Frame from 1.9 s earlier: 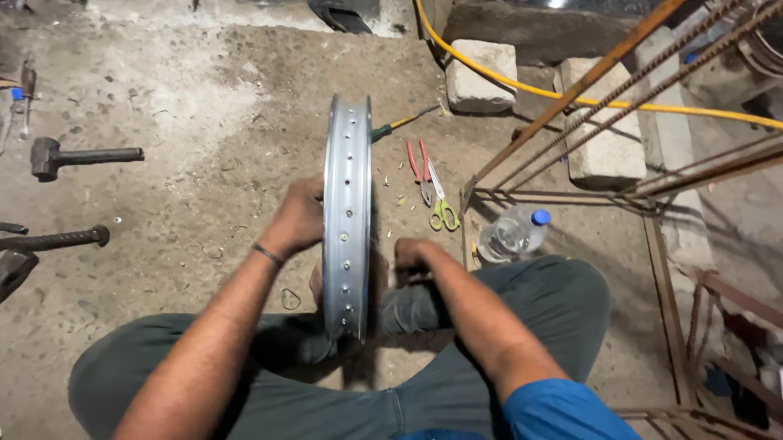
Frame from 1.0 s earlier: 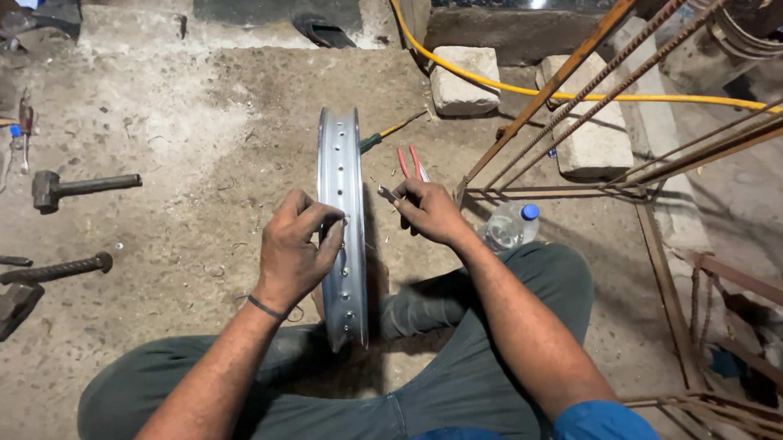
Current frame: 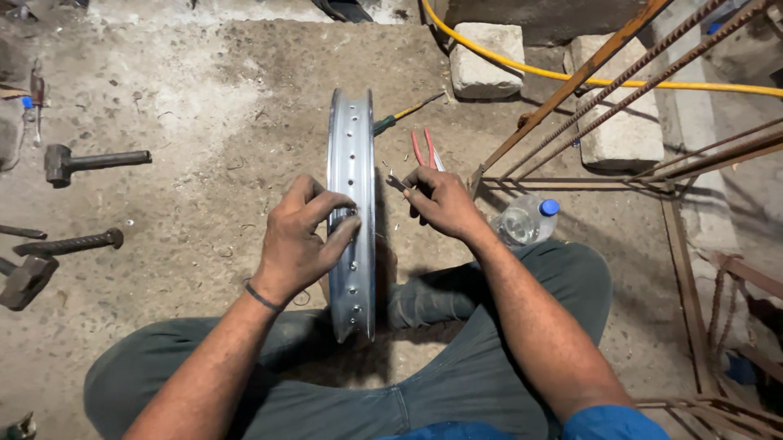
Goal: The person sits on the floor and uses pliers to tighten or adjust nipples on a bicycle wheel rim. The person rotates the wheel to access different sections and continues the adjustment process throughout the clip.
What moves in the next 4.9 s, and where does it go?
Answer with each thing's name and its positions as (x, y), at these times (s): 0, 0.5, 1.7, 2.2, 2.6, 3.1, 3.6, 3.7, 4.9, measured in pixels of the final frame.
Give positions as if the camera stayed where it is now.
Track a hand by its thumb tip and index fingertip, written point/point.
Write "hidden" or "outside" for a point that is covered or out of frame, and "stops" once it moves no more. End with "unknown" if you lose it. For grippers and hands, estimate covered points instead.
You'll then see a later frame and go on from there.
right hand: (406, 192)/(407, 190) (404, 192)/(405, 190) (403, 194)/(404, 193) (404, 194)/(405, 193) (404, 196)/(404, 193) (404, 197)/(404, 194) (404, 198)/(405, 193) (404, 198)/(405, 193) (366, 234)/(363, 216)

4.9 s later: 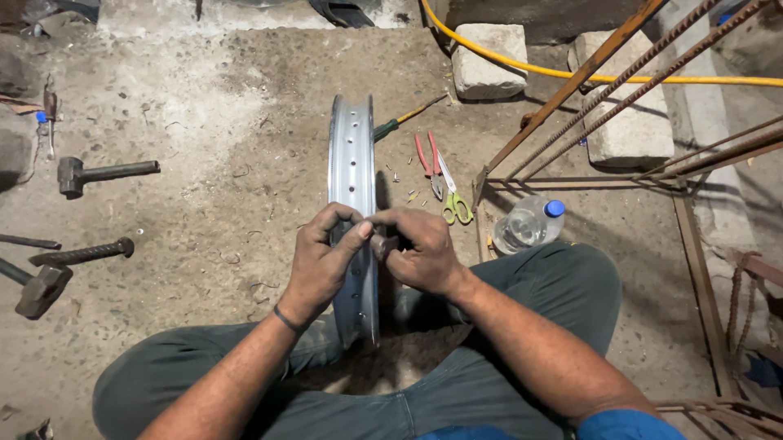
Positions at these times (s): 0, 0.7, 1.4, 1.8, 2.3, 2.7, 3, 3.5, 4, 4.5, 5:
silver spoked wheel rim: (352, 220) (358, 218) (356, 239) (349, 240) (352, 235) (355, 235) (350, 232) (350, 238) (351, 236) (359, 233) (359, 238)
flat silver spoke wrench: hidden (417, 199) (402, 206) (394, 203) hidden hidden hidden (384, 229) (392, 181) hidden hidden
left hand: (369, 228)/(363, 228) (339, 245)/(345, 249) (293, 227)/(320, 221) (310, 239)/(323, 233) (322, 234)/(332, 223) (327, 232)/(332, 208) (326, 212)/(352, 221) (352, 225)/(368, 223) (351, 221)/(372, 209) (358, 214)/(342, 165) (346, 241)/(319, 211)
right hand: (375, 239)/(371, 221) (423, 212)/(427, 208) (400, 218)/(402, 208) (396, 216)/(399, 206) (361, 243)/(352, 224) (368, 238)/(356, 220) (374, 229)/(372, 221) (394, 229)/(393, 224) (398, 192)/(387, 184) (371, 194)/(352, 191) (359, 211)/(350, 212)

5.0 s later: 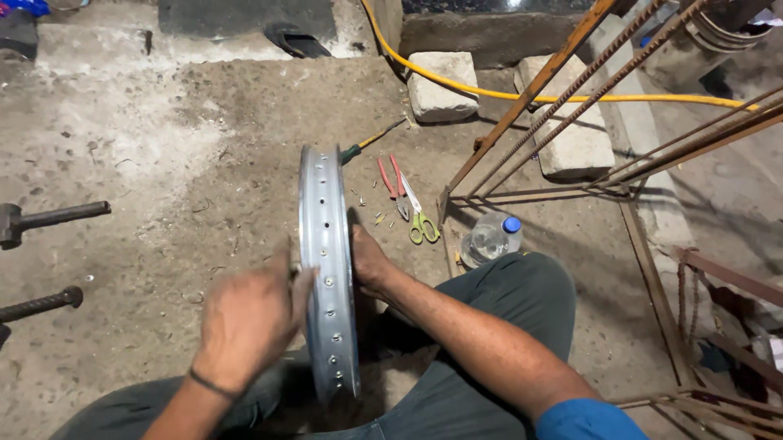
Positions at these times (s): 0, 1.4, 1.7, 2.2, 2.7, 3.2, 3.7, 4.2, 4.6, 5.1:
silver spoked wheel rim: (328, 271) (326, 283) (329, 279) (325, 272) (324, 273) (326, 273) (336, 266) (312, 277) (312, 277) (323, 279)
small dark open-end spanner: hidden hidden hidden hidden hidden hidden hidden (358, 280) (410, 183) (392, 201)
flat silver spoke wrench: hidden (365, 242) (366, 243) (368, 244) (370, 245) (335, 261) (303, 275) hidden hidden hidden
left hand: (313, 282)/(283, 253) (295, 262)/(274, 239) (329, 266)/(338, 261) (323, 257)/(341, 253) (326, 258)/(336, 253) (327, 274)/(291, 251) (292, 284)/(313, 271) (330, 305)/(328, 288) (309, 269)/(312, 239) (324, 269)/(327, 264)
right hand: (325, 244)/(317, 246) (388, 245)/(372, 234) (359, 268)/(353, 258) (357, 289)/(337, 270) (377, 253)/(370, 239) (324, 253)/(314, 247) (358, 218)/(355, 226) (362, 271)/(355, 252) (434, 168)/(431, 171) (417, 190)/(410, 192)

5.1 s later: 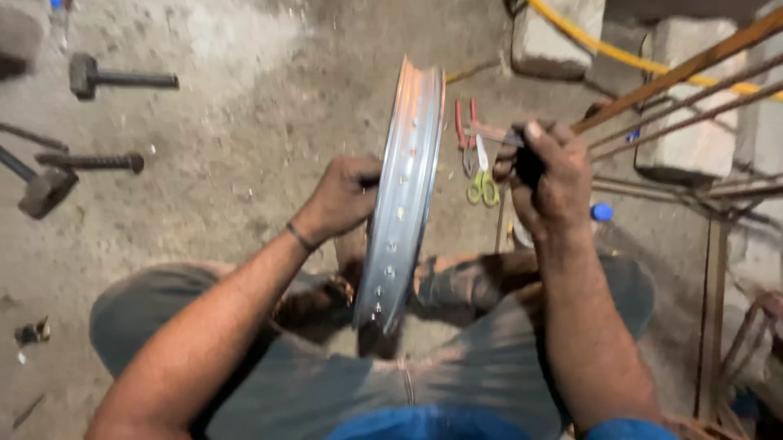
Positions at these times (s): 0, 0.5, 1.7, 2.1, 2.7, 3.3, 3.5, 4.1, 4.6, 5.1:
silver spoked wheel rim: (401, 198) (405, 191) (404, 188) (403, 193) (406, 197) (418, 199) (413, 197) (408, 195) stops
small dark open-end spanner: (495, 133) (462, 177) hidden hidden hidden (464, 133) (453, 148) (447, 147) hidden hidden
left hand: (394, 189)/(397, 185) (394, 199)/(409, 171) (376, 154)/(392, 183) (404, 191)/(420, 185) (398, 160)/(402, 116) (394, 198)/(413, 181) (396, 184)/(415, 174) (401, 180)/(409, 151) (403, 190)/(418, 166) (399, 183)/(412, 152)
right hand: (531, 127)/(521, 128) (438, 175)/(434, 175) (444, 197)/(442, 201) (425, 226)/(412, 195) (405, 165)/(391, 160) (469, 139)/(463, 134) (454, 147)/(448, 142) (449, 152)/(445, 147) stops

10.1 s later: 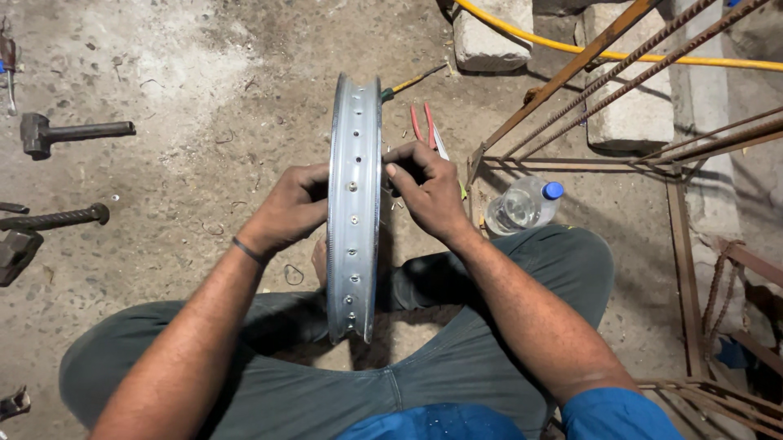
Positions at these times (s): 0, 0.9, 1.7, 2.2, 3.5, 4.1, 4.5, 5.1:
silver spoked wheel rim: (355, 208) (348, 198) (301, 202) (304, 207) (326, 236) (349, 251) stops
small dark open-end spanner: hidden hidden hidden hidden (236, 196) (221, 220) (314, 218) (413, 216)
flat silver spoke wrench: hidden (312, 220) (312, 220) (312, 220) (312, 220) (312, 220) (312, 220) (295, 212)
left hand: (355, 200)/(366, 176) (268, 135)/(266, 139) (298, 231)/(300, 232) (313, 237)/(310, 233) (218, 202)/(217, 194) (212, 205)/(200, 202) (283, 193)/(273, 199) (320, 213)/(304, 203)
right hand: (388, 168)/(388, 163) (351, 176)/(353, 162) (330, 180)/(335, 166) (344, 195)/(342, 181) (346, 214)/(344, 200) (412, 168)/(415, 164) (432, 181)/(431, 184) (420, 216)/(422, 207)

